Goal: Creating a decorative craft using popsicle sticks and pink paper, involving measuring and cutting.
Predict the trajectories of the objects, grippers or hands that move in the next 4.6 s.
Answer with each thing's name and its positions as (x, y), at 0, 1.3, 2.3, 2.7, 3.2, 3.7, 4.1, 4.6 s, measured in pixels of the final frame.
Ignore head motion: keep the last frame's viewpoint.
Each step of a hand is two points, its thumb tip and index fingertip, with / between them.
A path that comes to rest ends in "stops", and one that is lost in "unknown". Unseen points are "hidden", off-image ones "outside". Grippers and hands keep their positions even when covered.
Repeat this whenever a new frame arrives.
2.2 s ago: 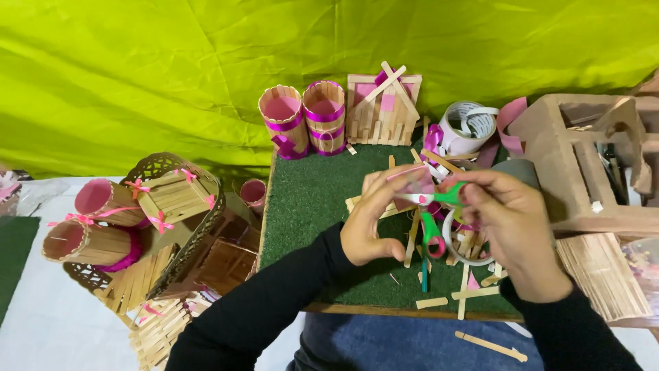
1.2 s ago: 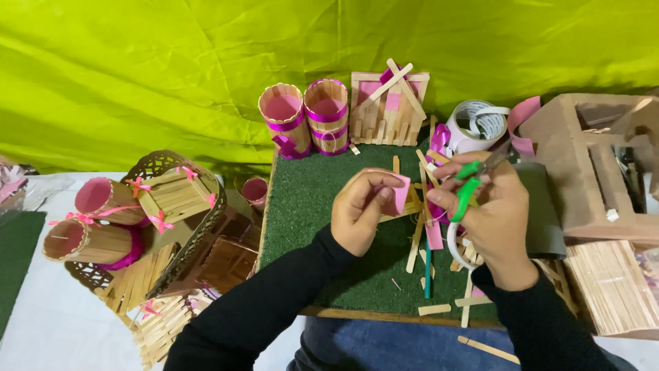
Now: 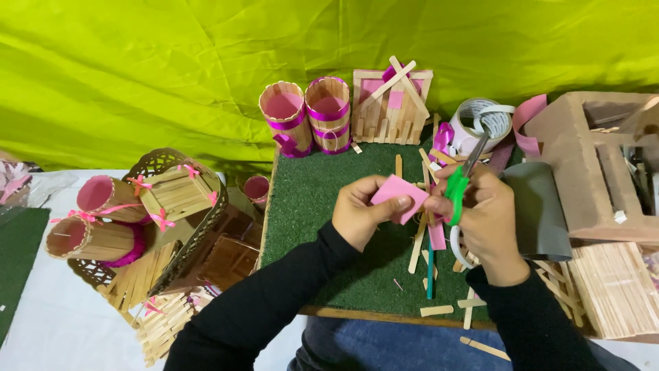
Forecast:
green-handled scissors: (460, 182) (445, 225) (439, 233) (440, 237) (437, 240) (439, 241) (436, 241) (451, 192)
pink paper square: (399, 198) (387, 195) (389, 201) (397, 211) (397, 213) (407, 223) (404, 221) (392, 191)
left hand: (409, 199)/(400, 193) (397, 199)/(389, 193) (399, 206)/(393, 201) (406, 219)/(399, 214) (410, 223)/(401, 219) (416, 230)/(407, 224) (419, 235)/(408, 230) (401, 186)/(394, 181)
right hand: (427, 202)/(440, 175) (475, 261)/(423, 247) (465, 279)/(431, 261) (475, 284)/(434, 264) (465, 292)/(433, 267) (468, 289)/(430, 268) (456, 293)/(433, 268) (408, 215)/(424, 182)

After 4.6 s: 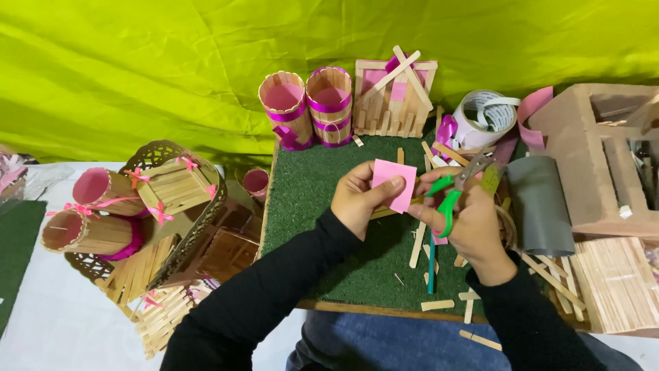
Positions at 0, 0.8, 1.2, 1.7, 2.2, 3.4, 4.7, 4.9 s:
green-handled scissors: (454, 188) (469, 179) (421, 200) (409, 211) (404, 210) (409, 209) (415, 208) (415, 208)
pink paper square: (393, 185) (410, 193) (370, 160) (371, 165) (368, 164) (377, 171) (385, 175) (384, 175)
left hand: (403, 180)/(395, 175) (416, 196)/(423, 181) (387, 169)/(371, 142) (386, 173)/(370, 148) (384, 172)/(367, 146) (396, 180)/(380, 152) (403, 186)/(389, 158) (402, 186)/(388, 157)
right hand: (410, 210)/(427, 177) (420, 190)/(441, 169) (396, 226)/(405, 192) (389, 237)/(399, 225) (384, 238)/(396, 226) (386, 235)/(406, 228) (389, 227)/(410, 223) (390, 223)/(411, 221)

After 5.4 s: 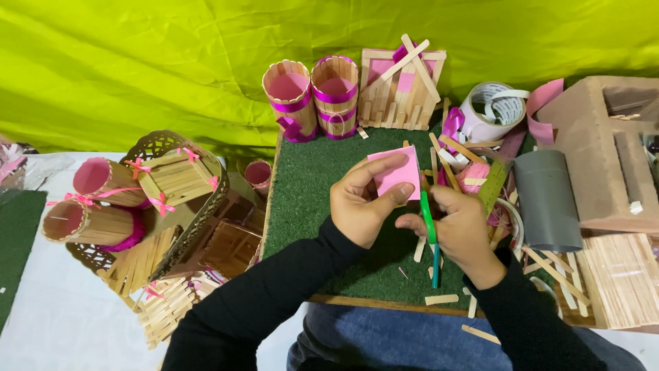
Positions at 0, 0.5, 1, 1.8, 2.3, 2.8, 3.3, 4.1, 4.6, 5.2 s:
green-handled scissors: (424, 201) (464, 187) (462, 159) (454, 167) (463, 167) (462, 168) (462, 171) (455, 175) (453, 176) (434, 192)
pink paper square: (395, 173) (375, 167) (415, 185) (412, 167) (422, 176) (422, 176) (418, 173) (412, 173) (402, 170) (398, 168)
left hand: (412, 186)/(399, 155) (376, 170)/(380, 151) (388, 162)/(436, 184) (403, 176)/(387, 159) (410, 184)/(380, 168) (412, 181)/(414, 173) (408, 181)/(408, 165) (410, 185)/(405, 163) (414, 188)/(409, 170) (410, 186)/(403, 154)
right hand: (395, 215)/(415, 213) (432, 206)/(466, 169) (428, 172)/(445, 143) (420, 179)/(443, 156) (426, 181)/(450, 155) (428, 183)/(450, 157) (425, 186)/(448, 159) (422, 190)/(439, 161) (418, 192)/(432, 166) (413, 216)/(420, 192)

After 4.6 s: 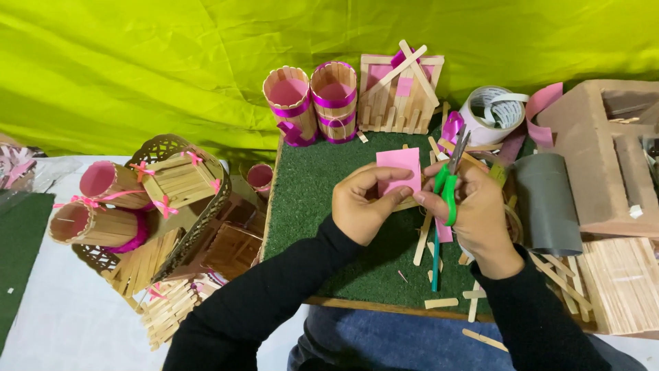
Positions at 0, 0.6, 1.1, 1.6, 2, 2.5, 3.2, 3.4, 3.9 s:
green-handled scissors: (449, 179) (430, 195) (505, 199) (492, 214) (465, 184) (475, 180) (477, 189) (479, 188) (467, 185)
pink paper square: (398, 173) (394, 171) (418, 216) (430, 220) (418, 193) (426, 194) (424, 197) stops
left hand: (410, 191)/(405, 174) (406, 189)/(399, 158) (405, 221)/(413, 220) (432, 220)/(438, 219) (410, 206)/(400, 167) (407, 192)/(377, 144) (407, 194)/(377, 146) (408, 195)/(376, 146) (407, 207)/(409, 194)
right hand: (415, 195)/(429, 169) (410, 218)/(417, 195) (455, 216)/(458, 183) (439, 223)/(458, 193) (432, 196)/(448, 169) (438, 191)/(454, 165) (433, 194)/(454, 167) (434, 193)/(455, 169) (434, 196)/(447, 172)

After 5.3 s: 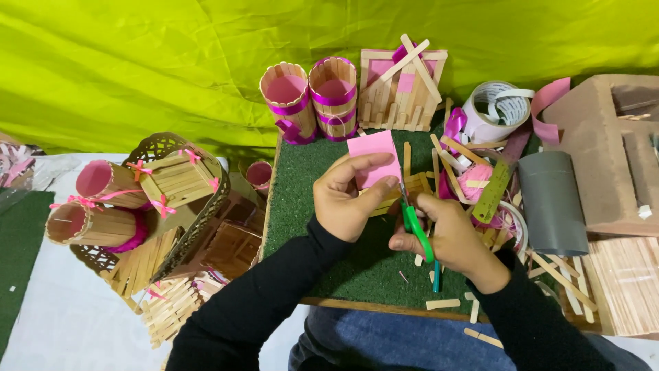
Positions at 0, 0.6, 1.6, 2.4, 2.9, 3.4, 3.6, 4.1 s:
green-handled scissors: (410, 214) (407, 211) (413, 206) (419, 201) (436, 188) (462, 174) (471, 174) (460, 177)
pink paper square: (375, 160) (372, 159) (383, 164) (392, 170) (388, 167) (400, 172) (401, 184) (397, 187)
left hand: (399, 179)/(387, 156) (398, 178)/(385, 154) (407, 186)/(397, 160) (413, 194)/(406, 167) (410, 188)/(403, 162) (404, 189)/(403, 157) (411, 201)/(381, 142) (410, 195)/(386, 162)
right hand: (383, 246)/(401, 231) (381, 238)/(401, 229) (392, 220)/(409, 214) (389, 218)/(409, 214) (405, 201)/(419, 191) (424, 187)/(442, 164) (430, 187)/(451, 163) (420, 195)/(437, 166)

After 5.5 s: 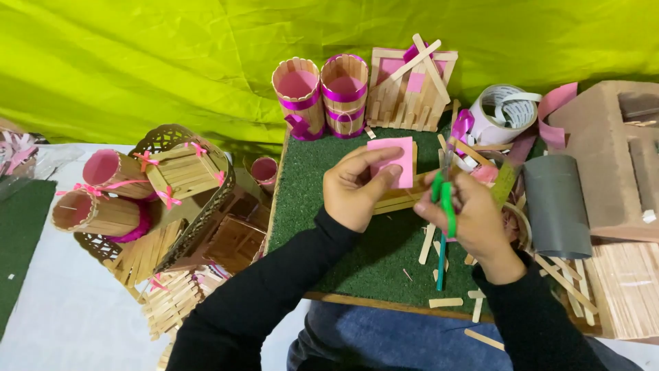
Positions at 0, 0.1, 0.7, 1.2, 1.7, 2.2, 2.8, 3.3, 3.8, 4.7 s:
green-handled scissors: (444, 187) (424, 197) (418, 204) (416, 204) (416, 203) (418, 202) (421, 199) (425, 199) (430, 197) (471, 174)
pink paper square: (391, 163) (386, 160) (387, 159) (387, 160) (386, 158) (391, 163) (395, 166) (400, 171) (405, 176) (417, 186)
left hand: (402, 170)/(398, 150) (399, 166)/(392, 146) (396, 165)/(387, 144) (398, 168)/(386, 145) (396, 167)/(384, 144) (399, 173)/(389, 150) (405, 178)/(395, 154) (412, 182)/(403, 156) (418, 189)/(411, 165) (418, 202)/(400, 157)
right hand: (416, 207)/(426, 185) (408, 216)/(418, 199) (402, 224)/(412, 212) (400, 222)/(412, 213) (396, 219)/(406, 210) (393, 216)/(404, 208) (397, 214)/(408, 209) (396, 211)/(410, 207) (401, 211)/(416, 206) (437, 190)/(453, 168)

